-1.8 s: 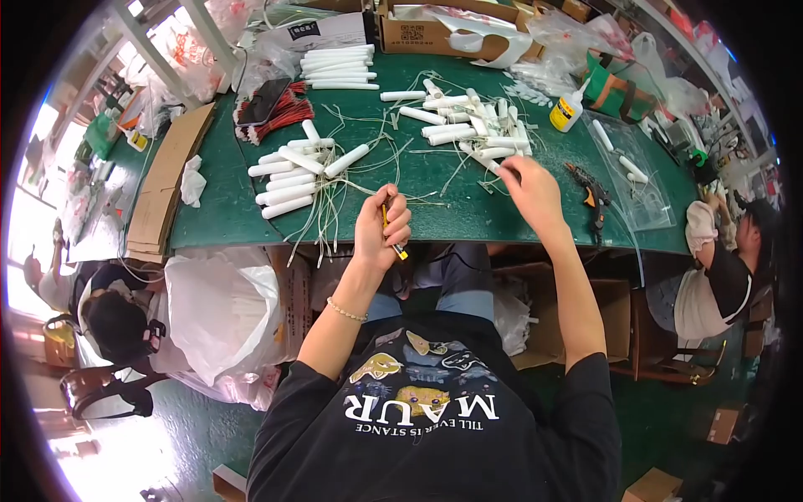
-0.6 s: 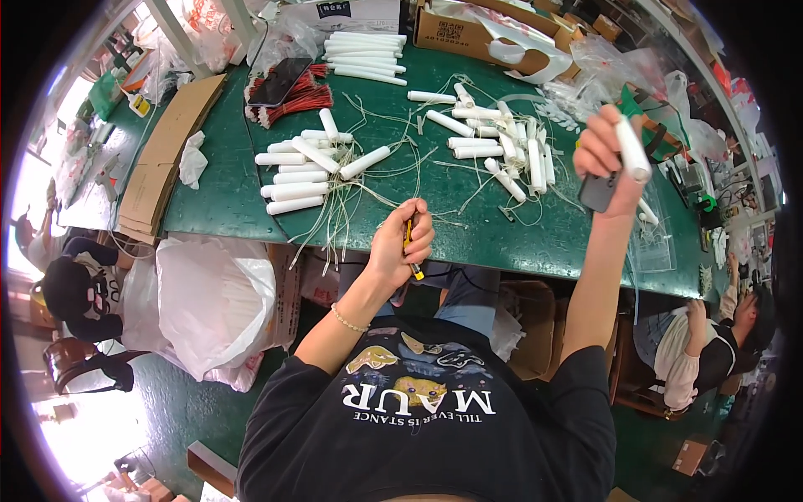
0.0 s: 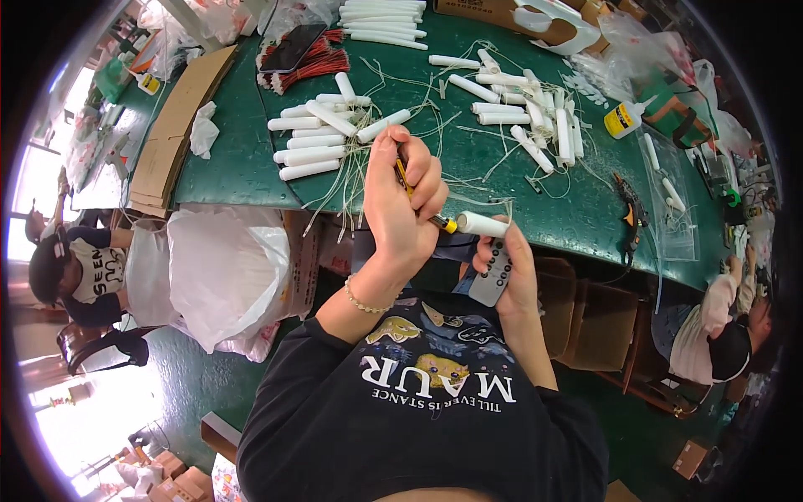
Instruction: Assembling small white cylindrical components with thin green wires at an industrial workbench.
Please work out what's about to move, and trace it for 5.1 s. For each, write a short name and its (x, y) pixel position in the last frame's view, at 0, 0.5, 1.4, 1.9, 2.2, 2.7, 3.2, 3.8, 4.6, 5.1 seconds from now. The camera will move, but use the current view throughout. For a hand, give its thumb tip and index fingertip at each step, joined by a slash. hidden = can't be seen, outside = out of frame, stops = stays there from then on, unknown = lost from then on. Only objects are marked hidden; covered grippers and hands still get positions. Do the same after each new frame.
yellow and black battery: (427, 203) (416, 200) hidden hidden hidden hidden hidden hidden (392, 198) hidden
gray remote control: (492, 272) (478, 281) (468, 269) (471, 264) (468, 265) (462, 320) (491, 285) (514, 266) (511, 188) (506, 55)
white LED candle with string: (483, 226) (464, 231) (467, 209) (464, 208) (460, 208) (432, 194) (444, 224) (444, 220) (444, 164) (392, 140)
left hand: (385, 138)/(404, 140) (386, 160)/(413, 154) (425, 183)/(445, 183) (432, 184)/(462, 164) (433, 185)/(473, 189) (400, 174)/(418, 188) (418, 213)/(439, 225) (417, 208)/(436, 221) (368, 142)/(368, 140) (414, 150)/(427, 156)
right hand: (513, 227)/(493, 219) (491, 240)/(477, 227) (485, 225)/(473, 212) (478, 223)/(473, 212) (474, 223)/(470, 211) (454, 301)/(439, 298) (508, 258)/(486, 261) (496, 263)/(500, 250) (467, 173)/(480, 158) (496, 55)/(505, 49)

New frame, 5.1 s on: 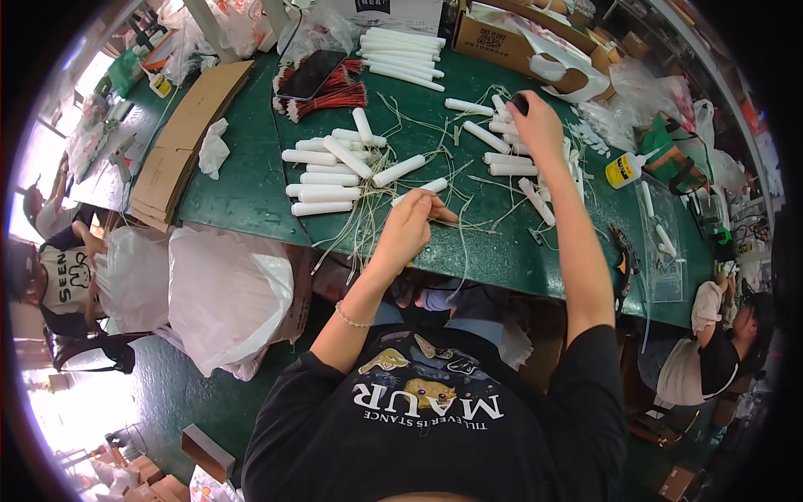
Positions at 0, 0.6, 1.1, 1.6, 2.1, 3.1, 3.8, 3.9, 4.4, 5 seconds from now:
yellow and black battery: hidden hidden (451, 218) (449, 223) (440, 289) (448, 264) hidden hidden hidden hidden
gray remote control: (519, 104) (488, 79) (576, 9) (623, 192) (589, 275) (486, 300) (493, 287) (493, 287) (488, 289) (555, 295)
white LED candle with string: hidden hidden (497, 106) (469, 191) (478, 269) (460, 276) (471, 260) (472, 260) (467, 259) (449, 253)
left hand: (427, 199)/(439, 205) (424, 193)/(435, 201) (445, 162)/(459, 163) (440, 173)/(449, 161) (467, 221)/(485, 233) (435, 214)/(457, 217) (458, 234)/(487, 215) (459, 234)/(489, 212) (449, 237)/(482, 238) (429, 224)/(440, 241)
right hand: (510, 104)/(519, 97) (495, 85)/(492, 77) outside (612, 162)/(609, 154) (564, 269)/(570, 245) (464, 303)/(471, 283) (469, 285)/(480, 268) (470, 285)/(480, 268) (467, 283)/(480, 266) (545, 286)/(549, 275)

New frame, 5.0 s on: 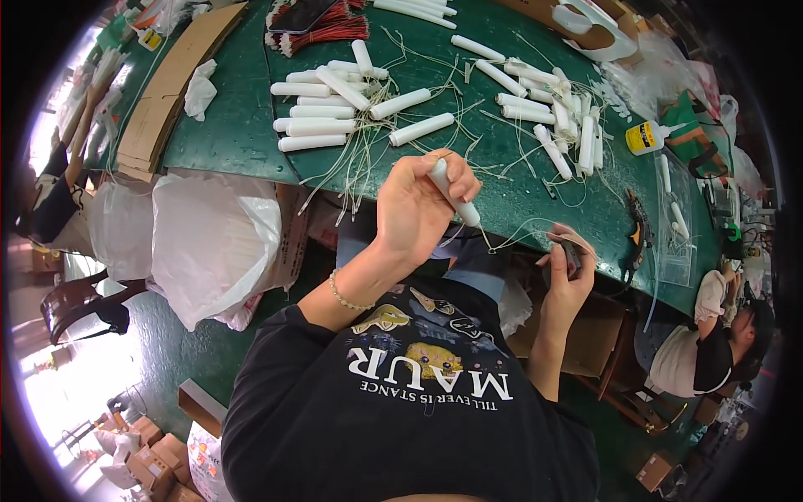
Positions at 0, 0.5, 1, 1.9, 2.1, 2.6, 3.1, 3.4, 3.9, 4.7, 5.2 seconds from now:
gray remote control: (568, 256) (523, 295) (501, 316) (486, 317) (535, 286) (567, 261) (572, 261) (570, 259) (550, 288) (570, 268) (508, 228)
white LED candle with string: (454, 192) (447, 183) (446, 180) (459, 182) (481, 212) (509, 242) (514, 243) (508, 237) (485, 224) (483, 219) (470, 190)
left hand: (433, 157)/(445, 179) (421, 150)/(436, 172) (420, 151)/(439, 167) (441, 158)/(457, 173) (477, 194)/(483, 209) (522, 243)/(523, 245) (522, 255)/(522, 249) (515, 240)/(518, 243) (486, 198)/(492, 219) (475, 188)/(489, 203) (449, 156)/(454, 158)
right hand: (559, 244)/(564, 233) (520, 278)/(509, 276) (495, 307)/(484, 311) (482, 313)/(473, 313) (508, 294)/(509, 271) (530, 245)/(542, 233) (536, 244)/(551, 224) (532, 243)/(552, 217) (570, 269)/(555, 260) (555, 258)/(563, 243) (486, 220)/(500, 202)

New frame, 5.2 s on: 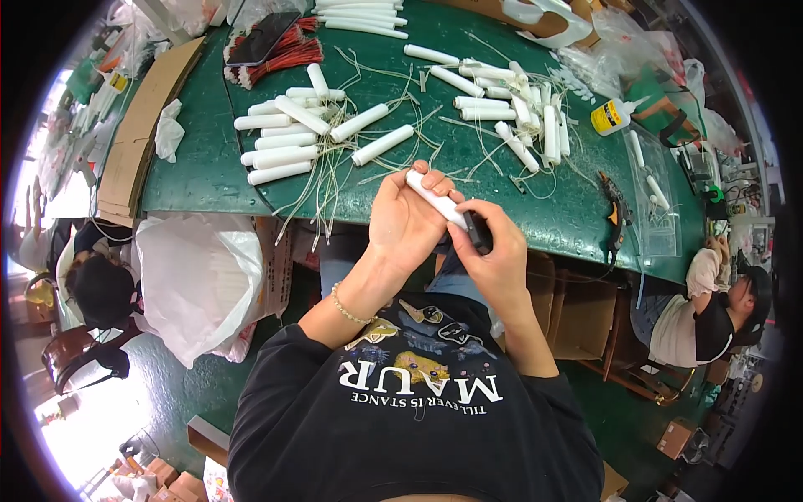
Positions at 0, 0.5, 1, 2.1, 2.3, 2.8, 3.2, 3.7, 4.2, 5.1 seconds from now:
yellow and black battery: hidden (357, 205) (368, 202) (368, 212) (371, 205) (370, 205) (377, 211) (409, 217) (418, 212) hidden
gray remote control: (478, 232) (470, 210) (450, 100) (578, 174) (565, 213) (564, 215) (505, 229) (470, 249) (472, 243) (474, 237)
white LED candle with string: (437, 200) (405, 174) (347, 109) stops
white LED candle with string: hidden hidden hidden (485, 189) (498, 212) (501, 216) (478, 215) (439, 233) (440, 222) (445, 213)
left hand: (411, 170)/(416, 171) (343, 142)/(343, 142) (359, 146)/(377, 152) (361, 148)/(380, 156) (363, 146)/(382, 154) (363, 146)/(382, 155) (343, 137)/(364, 140) (370, 145)/(392, 145) (397, 164)/(421, 165) (428, 191)/(452, 190)
right hand: (455, 228)/(466, 208) (431, 196)/(443, 174) (437, 99)/(441, 85) (576, 145)/(567, 138) (557, 209)/(553, 201) (554, 217)/(549, 195) (493, 233)/(496, 213) (451, 253)/(457, 232) (449, 245)/(457, 225) (448, 238)/(460, 216)

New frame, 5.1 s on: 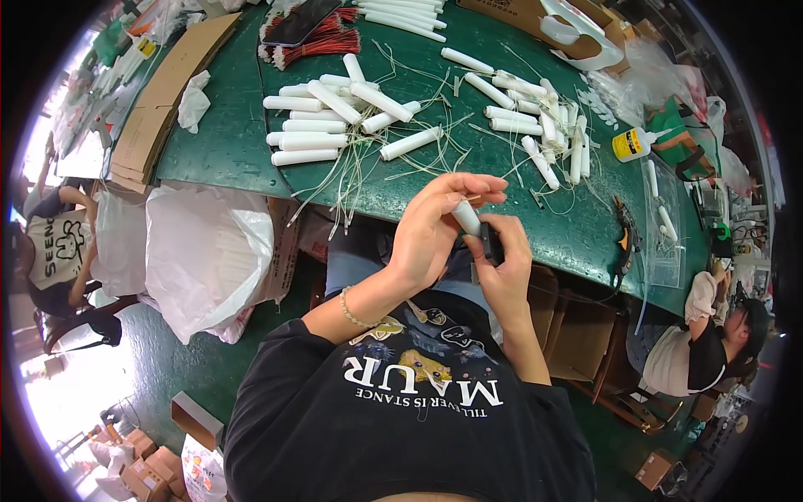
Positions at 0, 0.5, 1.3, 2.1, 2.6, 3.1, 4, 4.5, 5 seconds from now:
yellow and black battery: hidden hidden hidden (421, 194) (410, 205) (411, 206) (414, 209) (410, 211) (452, 207)
gray remote control: (492, 243) (530, 251) (511, 295) (523, 244) (551, 81) (586, 81) (590, 169) (609, 176) (521, 205)
white LED candle with string: (467, 217) (453, 218) (456, 215) (464, 222) (411, 143) stops
white LED candle with string: hidden hidden hidden hidden hidden (565, 59) (589, 129) (635, 130) (484, 181)
left hand: (457, 192)/(480, 194) (434, 186)/(448, 204) (438, 183)/(450, 198) (412, 160)/(417, 158) (403, 152)/(418, 157) unknown
right hand: (466, 241)/(482, 221) (515, 244)/(520, 224) (525, 273)/(506, 269) (495, 225)/(503, 213) (535, 77)/(544, 71) (571, 75)/(574, 71) (593, 143)/(590, 135) (627, 147)/(624, 137) (516, 206)/(515, 178)

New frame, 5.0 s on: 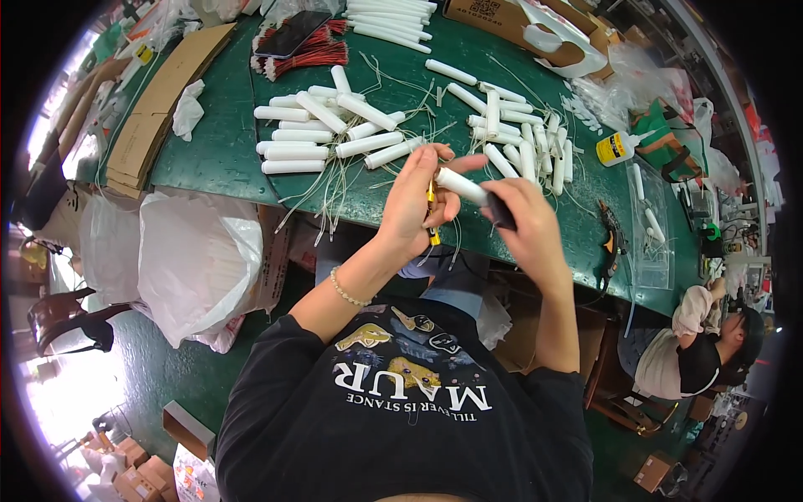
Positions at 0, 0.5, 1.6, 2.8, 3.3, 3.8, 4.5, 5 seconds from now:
yellow and black battery: (432, 213) (397, 199) (404, 184) hidden (430, 161) (416, 173) (427, 198) (428, 203)
gray remote control: (499, 210) (568, 219) (570, 216) (550, 210) (576, 221) (566, 240) (558, 238) (557, 230)
white LED candle with string: (463, 187) (430, 167) (439, 136) hidden (470, 122) (453, 131) (466, 166) (468, 172)
left hand: (425, 146)/(447, 156) (391, 141)/(402, 142) (400, 117)/(408, 114) unknown
right hand: (495, 211)/(493, 183) (554, 212)/(557, 203) (566, 193)/(557, 194) (546, 205)/(555, 200) (565, 212)/(568, 209) (559, 235)/(562, 227) (555, 237)/(561, 222) (552, 222)/(557, 221)

